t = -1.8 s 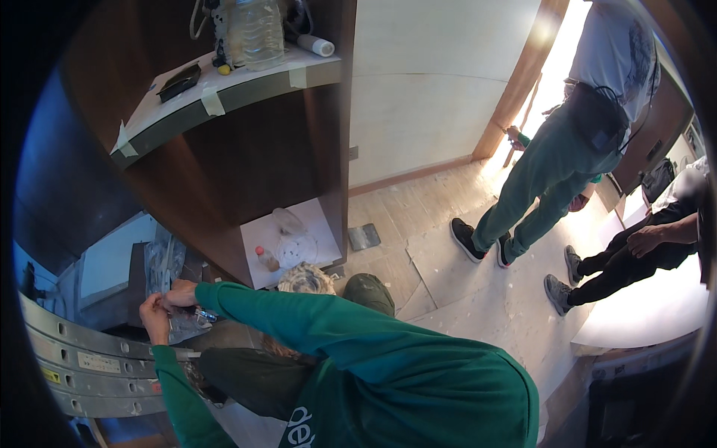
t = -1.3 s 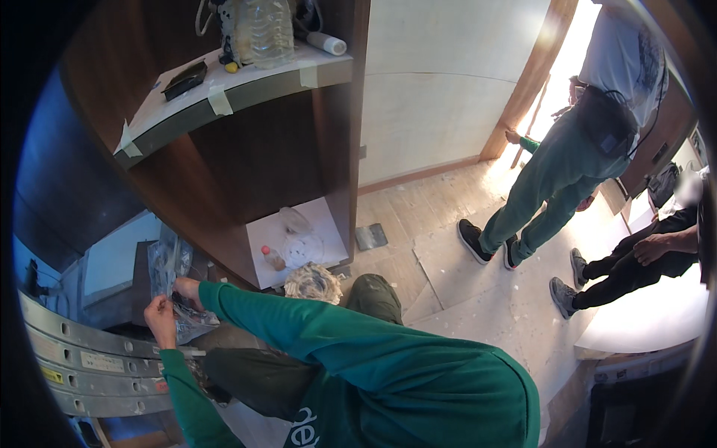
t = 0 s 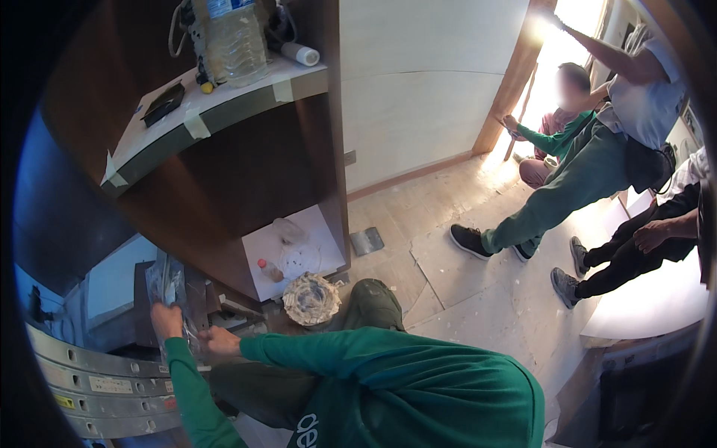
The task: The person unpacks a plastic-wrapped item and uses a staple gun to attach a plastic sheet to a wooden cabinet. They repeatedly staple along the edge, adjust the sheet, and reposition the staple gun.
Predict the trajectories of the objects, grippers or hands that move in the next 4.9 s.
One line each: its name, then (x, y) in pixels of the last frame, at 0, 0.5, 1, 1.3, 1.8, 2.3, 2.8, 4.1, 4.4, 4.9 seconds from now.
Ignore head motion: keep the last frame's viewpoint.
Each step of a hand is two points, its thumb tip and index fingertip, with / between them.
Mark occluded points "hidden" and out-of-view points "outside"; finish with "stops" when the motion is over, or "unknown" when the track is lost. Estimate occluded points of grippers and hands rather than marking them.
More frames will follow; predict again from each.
clear plastic zip bag of tools: (171, 297) (139, 317) (212, 395) (239, 382) (250, 367) (247, 388) (248, 387) (236, 390) (221, 392) (158, 446)
left hand: (172, 306)/(157, 303) (113, 319)/(116, 321) (183, 386)/(186, 386) (222, 415)/(225, 412) (215, 434)/(213, 426) (213, 402)/(208, 393) (216, 400)/(206, 385) (236, 439)/(206, 426) (201, 412)/(200, 410) outside
right hand: (204, 347)/(195, 335) (238, 325)/(233, 323) (191, 331)/(184, 312) (217, 301)/(218, 303) (223, 293)/(223, 297) (224, 304)/(221, 305) (228, 308)/(225, 309) (200, 329)/(206, 328) (216, 311)/(215, 303) (205, 345)/(211, 346)

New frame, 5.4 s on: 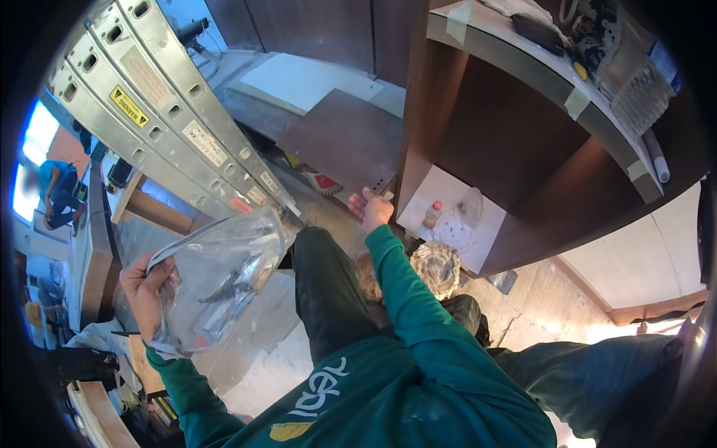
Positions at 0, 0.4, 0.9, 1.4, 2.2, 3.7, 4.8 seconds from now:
clear plastic zip bag of tools: (218, 280) (260, 138) (349, 100) (350, 116) stops
left hand: (168, 260)/(174, 254) (219, 97)/(218, 108) (344, 119)/(348, 108) (316, 276)/(304, 252) (347, 320)/(330, 299) (356, 319)/(344, 295) (306, 265)/(279, 245)
right hand: (368, 187)/(365, 192) (387, 249)/(384, 248) (461, 305)/(458, 303) (458, 256)/(456, 253) (493, 53)/(504, 27) (474, 126)/(480, 115) (428, 282)/(430, 274)

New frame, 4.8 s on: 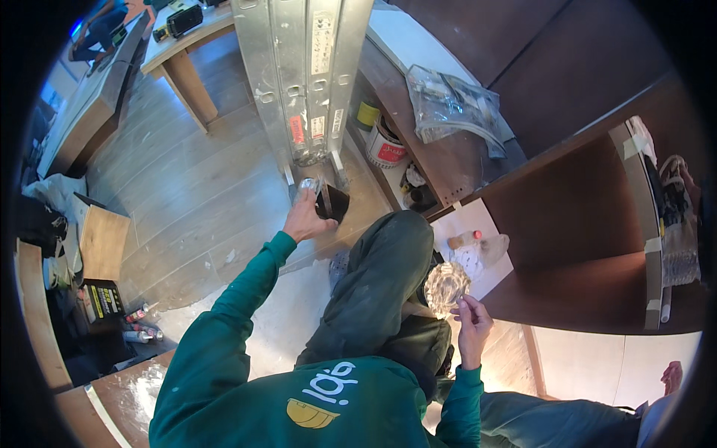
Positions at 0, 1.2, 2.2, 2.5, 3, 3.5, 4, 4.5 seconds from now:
left hand: (335, 225)/(313, 190) (412, 216)/(404, 211) (418, 210)/(423, 190) (414, 200)/(412, 186) (415, 177)/(410, 177) (421, 168)/(420, 171) (421, 168)/(417, 166) (413, 183)/(405, 174)
right hand: (461, 302)/(462, 295) (534, 148)/(576, 158) (538, 152)/(578, 163) (537, 153)/(579, 164) (537, 153)/(579, 167) (533, 150)/(574, 163) stops

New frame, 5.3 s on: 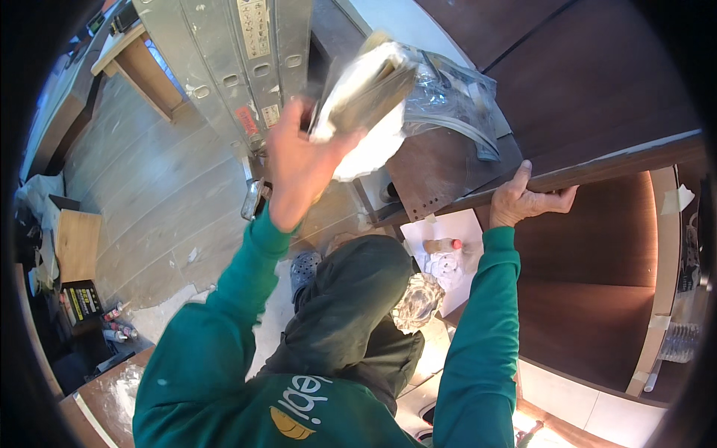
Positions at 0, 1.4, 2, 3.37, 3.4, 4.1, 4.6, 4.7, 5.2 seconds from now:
white rag with sandpaper bundle: (364, 106) (440, 107) stops
plastic bottle with blue cap: hidden hidden hidden hidden hidden (361, 160) (368, 231) (377, 240) (394, 247)
left hand: (364, 131)/(336, 111) (402, 190)/(398, 177) (393, 186)/(390, 173) (398, 166)/(394, 148) (393, 166)/(387, 147) (360, 186)/(346, 164) (358, 248)/(357, 222) (366, 254)/(369, 228) (384, 257)/(390, 233)
right hand: (526, 164)/(574, 177) (572, 183)/(618, 212) (578, 190)/(583, 183) (550, 174)/(582, 184) (545, 168)/(579, 178) (529, 162)/(580, 180) (522, 161)/(573, 175) (522, 161)/(574, 174) (525, 164)/(577, 180)

